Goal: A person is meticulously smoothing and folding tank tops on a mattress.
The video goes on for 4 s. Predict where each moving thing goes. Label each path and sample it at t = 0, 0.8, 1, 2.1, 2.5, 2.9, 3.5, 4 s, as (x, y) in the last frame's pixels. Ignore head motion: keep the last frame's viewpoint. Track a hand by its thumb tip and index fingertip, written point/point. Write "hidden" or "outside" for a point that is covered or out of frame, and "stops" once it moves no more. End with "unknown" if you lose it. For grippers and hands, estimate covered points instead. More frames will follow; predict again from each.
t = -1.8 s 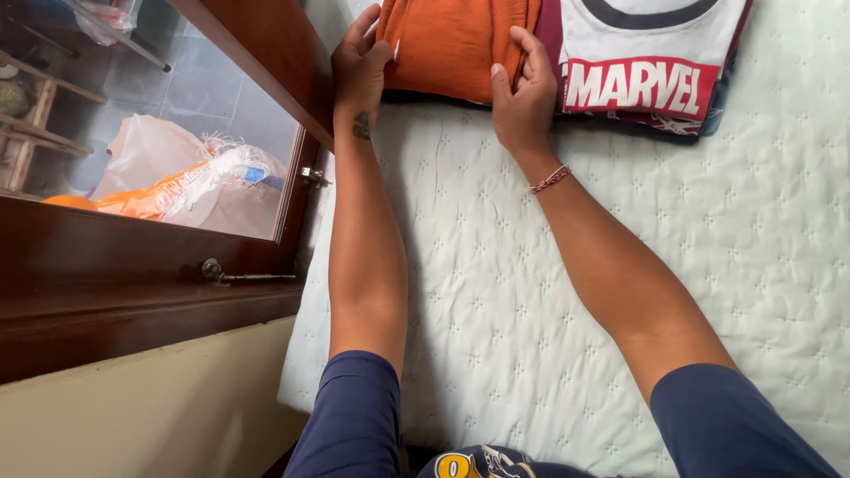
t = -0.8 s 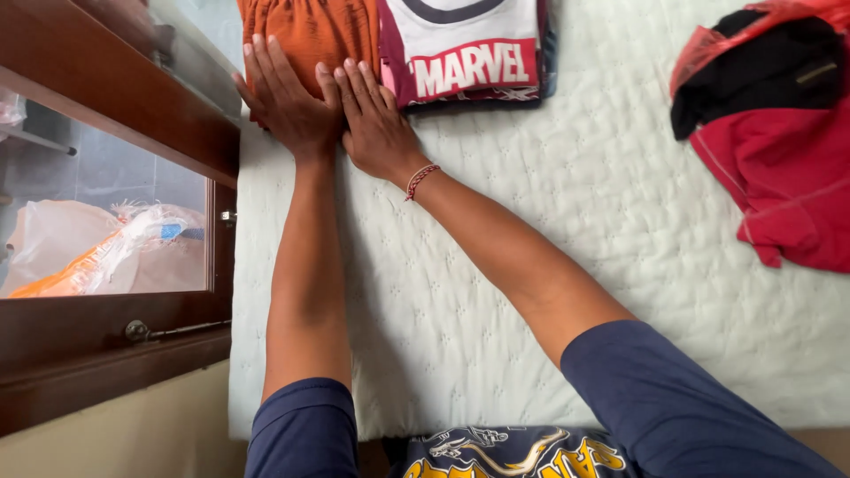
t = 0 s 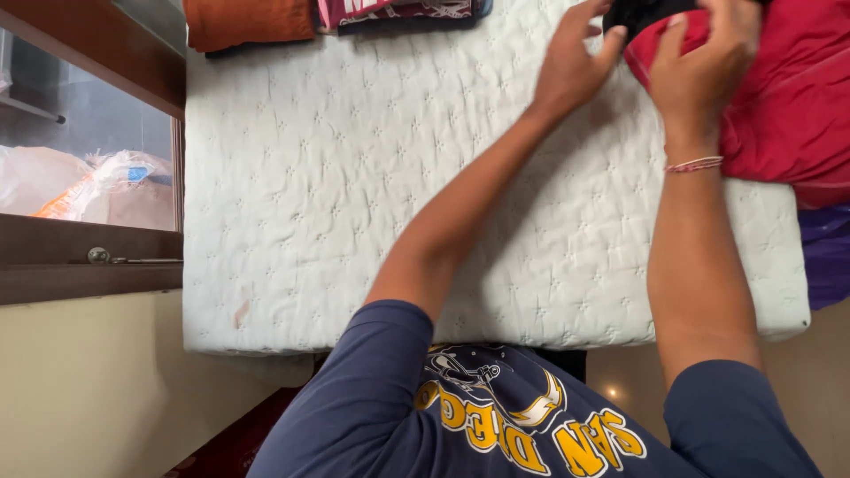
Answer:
red T-shirt with white logos: (784, 100) (808, 79) (718, 101) (644, 67) (403, 90) (368, 134) (356, 138) (375, 142)
left hand: (617, 27)/outside outside (693, 62)/(680, 22) (615, 3)/outside (353, 41)/(318, 37) (368, 127)/(335, 84) (344, 136)/(367, 124) (374, 152)/(385, 112)
right hand: (685, 18)/(695, 4) outside (706, 35)/(728, 20) (620, 18)/outside (431, 80)/(422, 44) (377, 138)/(360, 80) (350, 188)/(371, 106) (357, 194)/(348, 96)

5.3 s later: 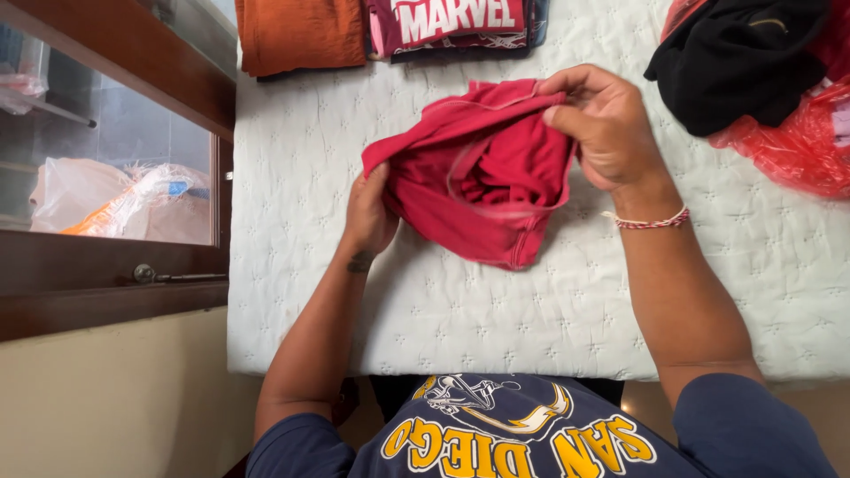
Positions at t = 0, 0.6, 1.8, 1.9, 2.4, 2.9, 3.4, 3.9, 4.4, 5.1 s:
red T-shirt with white logos: (481, 170) (466, 173) (463, 181) (466, 187) (498, 173) (497, 149) (474, 191) (467, 195) (471, 205) (470, 204)
left hand: (387, 165)/(401, 152) (390, 206)/(404, 151) (423, 187)/(435, 217) (455, 217)/(449, 214) (380, 163)/(405, 167) (297, 152)/(322, 134) (433, 207)/(424, 175) (380, 174)/(383, 165) (417, 189)/(436, 174) (442, 206)/(427, 212)
right hand: (546, 115)/(548, 87) (515, 133)/(517, 85) (465, 210)/(471, 181) (453, 211)/(457, 198) (616, 97)/(576, 86) (673, 99)/(671, 57) (502, 194)/(504, 170) (507, 188)/(498, 165) (486, 190)/(486, 166) (485, 203)/(503, 159)

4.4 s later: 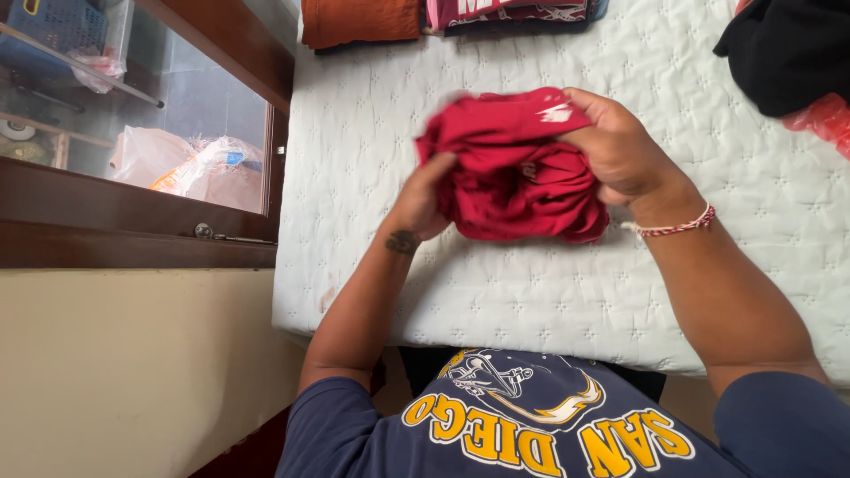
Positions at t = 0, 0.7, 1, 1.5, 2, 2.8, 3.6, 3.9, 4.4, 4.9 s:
red T-shirt with white logos: (511, 166) (510, 169) (495, 174) (489, 159) (463, 160) (607, 96) (579, 121) (536, 122) (562, 163) (528, 113)
left hand: (458, 150)/(478, 138) (482, 171)/(467, 176) (433, 138)/(464, 123) (423, 135)/(467, 126) (391, 140)/(445, 126) (452, 154)/(435, 168) (532, 47)/(544, 44) (489, 45)/(512, 6) (578, 147)/(564, 147) (489, 48)/outside
right hand: (528, 146)/(531, 122) (526, 166)/(547, 124) (545, 144)/(528, 101) (544, 140)/(536, 88) (502, 175)/(493, 126) outside (662, 58)/(727, 6) (576, 130)/(565, 112) (615, 98)/(619, 97) (578, 117)/(569, 106)

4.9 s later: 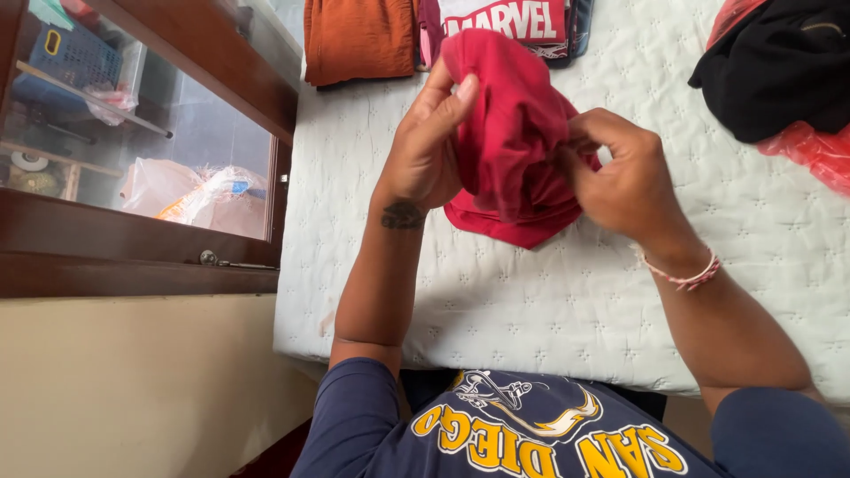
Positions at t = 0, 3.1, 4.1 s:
red T-shirt with white logos: (515, 143) (510, 151) (541, 128)
left hand: (477, 88)/(484, 42) (389, 58)/(388, 92) (440, 46)/(460, 14)

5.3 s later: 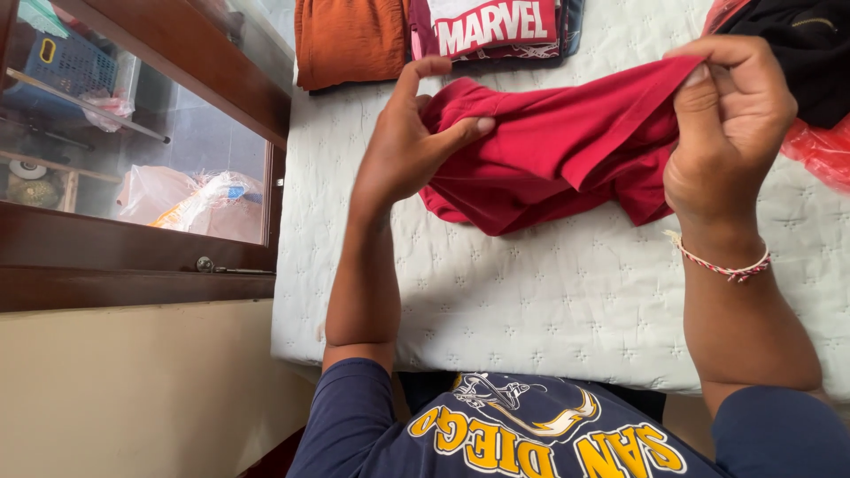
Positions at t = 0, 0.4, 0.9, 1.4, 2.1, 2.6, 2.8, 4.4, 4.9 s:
red T-shirt with white logos: (558, 149) (516, 157) (527, 163) (571, 176) (444, 153) (498, 155) (470, 162) (435, 180) (464, 155)
left hand: (490, 119)/(457, 73) (448, 98)/(461, 53) (472, 151)/(479, 81) (477, 189)/(449, 184) (324, 76)/(332, 48) (265, 62)/(270, 48) (325, 54)/(332, 59) (190, 115)/(197, 83) (134, 109)/(106, 69)
right hand: (694, 58)/(679, 62) (532, 176)/(568, 149) (536, 170)/(539, 139) (660, 188)/(667, 172) (608, 148)/(608, 148) (703, 51)/(699, 53) (656, 71)/(656, 77) (690, 168)/(692, 119) unknown

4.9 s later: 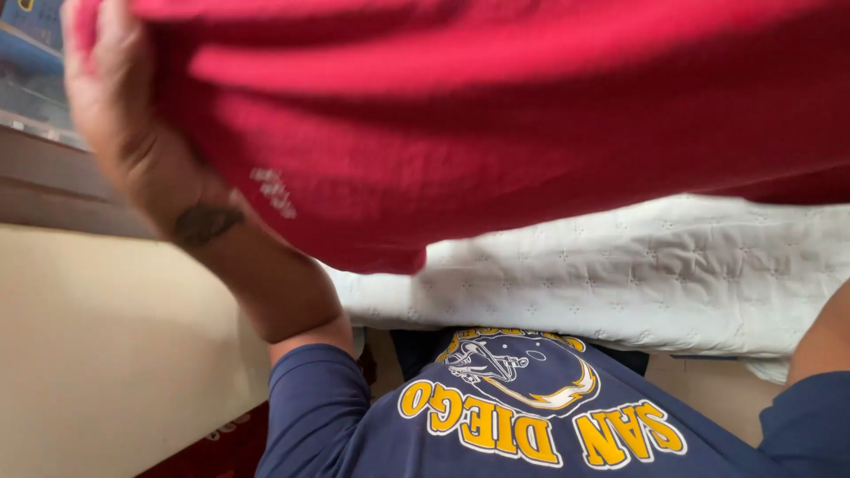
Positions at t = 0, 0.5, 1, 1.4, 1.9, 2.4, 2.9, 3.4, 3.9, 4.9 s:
red T-shirt with white logos: (478, 106) (530, 131) (530, 154) (527, 167) (526, 159) (540, 165) (536, 166) (537, 174) (541, 137) (538, 149)
left hand: (133, 20)/outside (363, 64)/(341, 55) (411, 269)/(399, 239) (381, 208)/(367, 209) (380, 211)/(347, 176) (359, 215)/(345, 187) (357, 218)/(331, 194) (395, 240)/(375, 208) (381, 136)/(378, 123) (363, 170)/(364, 151)

